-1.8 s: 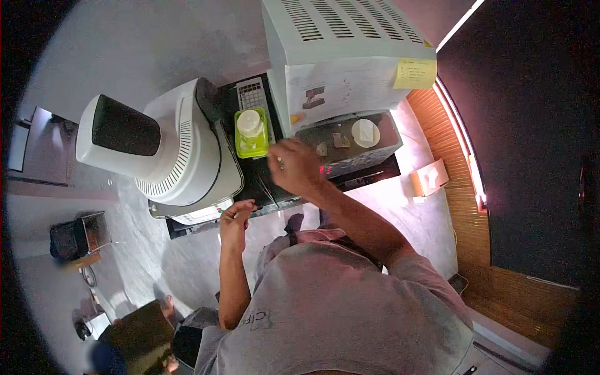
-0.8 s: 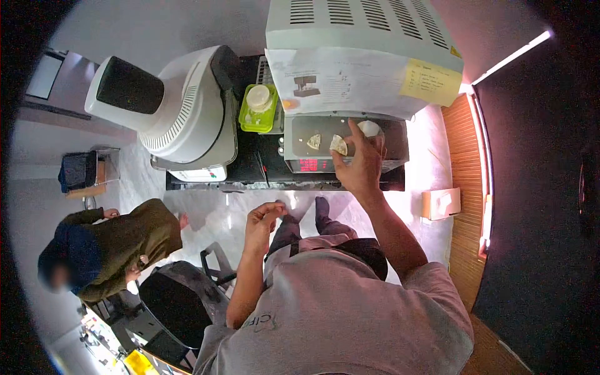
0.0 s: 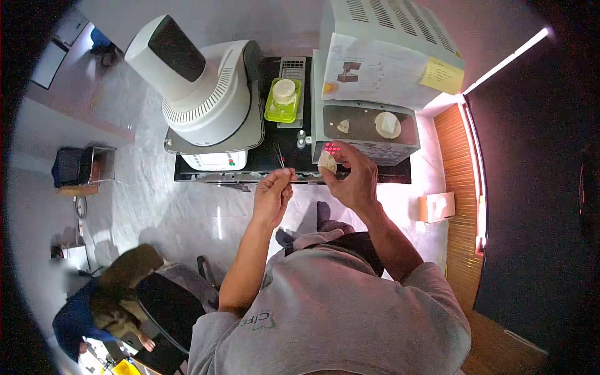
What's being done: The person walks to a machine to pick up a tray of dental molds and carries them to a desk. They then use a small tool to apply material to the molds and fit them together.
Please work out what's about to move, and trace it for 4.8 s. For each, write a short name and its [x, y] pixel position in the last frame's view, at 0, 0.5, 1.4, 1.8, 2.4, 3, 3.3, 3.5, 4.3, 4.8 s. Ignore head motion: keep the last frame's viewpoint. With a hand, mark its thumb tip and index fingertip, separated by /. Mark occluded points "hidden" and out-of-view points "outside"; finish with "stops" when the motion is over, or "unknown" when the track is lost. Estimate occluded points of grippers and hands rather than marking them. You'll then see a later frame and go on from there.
larger cream dental mold: [327, 162] [362, 130] [362, 122] stops
left hand: [286, 172]/[292, 171] [322, 144]/[323, 142] [314, 152]/[316, 152] [305, 158]/[306, 157] [296, 162]/[298, 161] [299, 163]/[300, 160] stops
right hand: [326, 168]/[335, 143] [361, 138]/[369, 118] [361, 131]/[366, 112] [360, 124]/[360, 114] [353, 119]/[352, 117] [375, 116]/[375, 115] [372, 117]/[371, 116] stops

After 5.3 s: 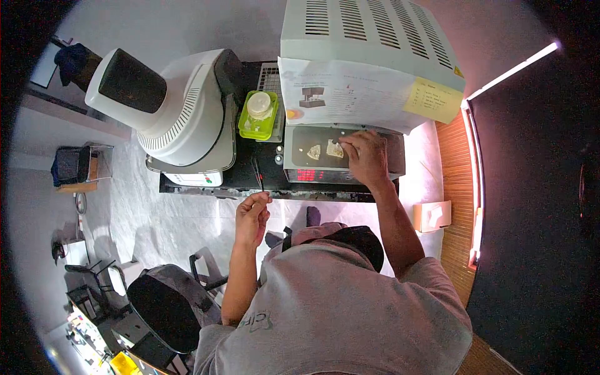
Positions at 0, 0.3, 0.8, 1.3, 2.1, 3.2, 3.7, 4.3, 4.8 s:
larger cream dental mold: [335, 148] [335, 148] [335, 148] [325, 165] [170, 237] [73, 213] [59, 222] [53, 241] [57, 269]
left hand: [263, 196]/[266, 195] [263, 198]/[266, 196] [263, 197]/[267, 194] [252, 202]/[258, 199] [158, 259]/[166, 259] [83, 230]/[86, 230] [62, 233]/[64, 234] [65, 259]/[66, 256] [67, 277]/[68, 275]
right hand: [345, 146]/[343, 142] [346, 146]/[336, 129] [337, 162]/[340, 125] [325, 172]/[332, 140] [175, 243]/[160, 225] [74, 216]/[68, 210] [59, 223]/[56, 219] [54, 241]/[51, 241] [57, 268]/[55, 269]

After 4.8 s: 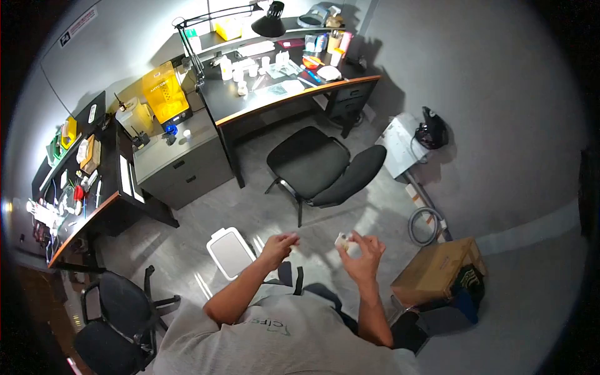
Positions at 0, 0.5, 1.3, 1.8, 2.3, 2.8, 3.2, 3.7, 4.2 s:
larger cream dental mold: [342, 241] [307, 131] [239, 98] [233, 87] stops
left hand: [295, 236]/[298, 240] [278, 163]/[282, 166] [196, 99]/[199, 101] [207, 99]/[208, 101] [238, 90]/[238, 95] [236, 87]/[238, 91] [232, 96]/[234, 98] [230, 95]/[229, 89] [222, 101]/[218, 94]
right hand: [339, 249]/[351, 233] [307, 133]/[310, 116] [238, 96]/[237, 86] [232, 82]/[232, 75] [250, 89]/[250, 82] [238, 86]/[240, 77] [240, 90]/[241, 83] [249, 93]/[251, 87] [239, 95]/[240, 90]

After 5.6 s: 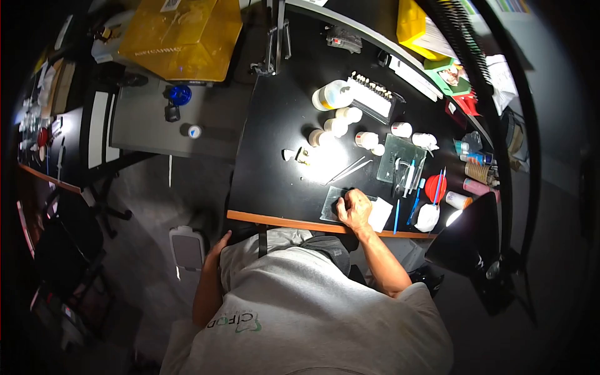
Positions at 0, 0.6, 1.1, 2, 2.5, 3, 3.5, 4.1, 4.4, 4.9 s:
thin metal dental tool: [345, 171] [345, 171] [345, 171] [345, 171] [345, 171] [336, 173] [340, 177] [345, 181] [343, 192] [335, 198]
left hand: [227, 228]/[231, 236] [265, 229]/[262, 222] [277, 202]/[274, 195] [278, 183]/[276, 178] [275, 197]/[273, 193] [296, 233]/[292, 234] [308, 187]/[308, 182] [305, 184]/[302, 177] [308, 192]/[306, 188] [309, 196]/[307, 193]
right hand: [342, 199]/[349, 201] [342, 199]/[347, 202] [342, 201]/[347, 203] [340, 206]/[346, 207] [350, 179]/[348, 172] [346, 175]/[346, 172] [350, 177]/[350, 177] [353, 184]/[354, 184] [350, 195]/[352, 197] [343, 201]/[346, 203]

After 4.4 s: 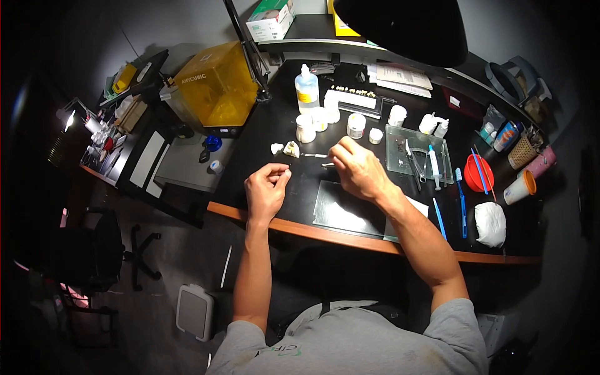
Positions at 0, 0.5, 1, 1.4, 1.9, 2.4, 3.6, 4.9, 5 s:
thin metal dental tool: [324, 156] [318, 167] [315, 171] [315, 172] [316, 172] [317, 170] [326, 172] [339, 175] [339, 175]
left hand: [289, 171]/[286, 166] [289, 175]/[286, 170] [293, 177]/[289, 172] [293, 177]/[289, 171] [294, 179]/[291, 171] [293, 178]/[289, 171] [288, 174]/[284, 168] [274, 182]/[273, 177] [274, 183]/[272, 177]
right hand: [337, 163]/[335, 158] [331, 173]/[331, 169] [328, 177]/[329, 174] [328, 177]/[327, 174] [330, 179]/[329, 176] [330, 176]/[331, 173] [339, 176]/[340, 170] [393, 19]/[398, 20] [396, 20]/[401, 22]

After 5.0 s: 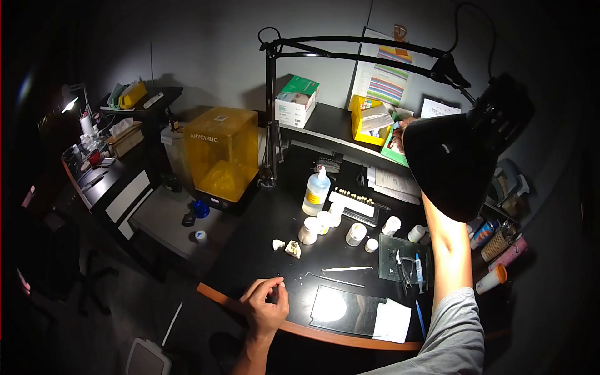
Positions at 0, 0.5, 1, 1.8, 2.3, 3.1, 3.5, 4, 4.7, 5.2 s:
small crumpled white tube: hidden [404, 131] [402, 218] [390, 277] [382, 307] [398, 315] [376, 306] [362, 287] stops
folded white tissue: [392, 322] [392, 322] [392, 322] [392, 322] [392, 322] [392, 322] [392, 322] [392, 322] [416, 319] [394, 319]
left hand: [280, 284]/[281, 280] [280, 283]/[280, 279] [287, 283]/[285, 278] [287, 279]/[284, 275] [306, 295]/[304, 292] [330, 315]/[333, 311] [344, 312]/[346, 309] [340, 317]/[342, 314] [339, 317]/[340, 313] [343, 319]/[346, 314]
right hand: [410, 131]/[413, 134] [413, 131]/[414, 134] [414, 212]/[407, 217] [399, 273]/[391, 276] [387, 298]/[384, 306] [402, 306]/[399, 313] [387, 293]/[387, 296] [408, 293]/[410, 294] [427, 313]/[432, 313] [408, 317]/[415, 310]

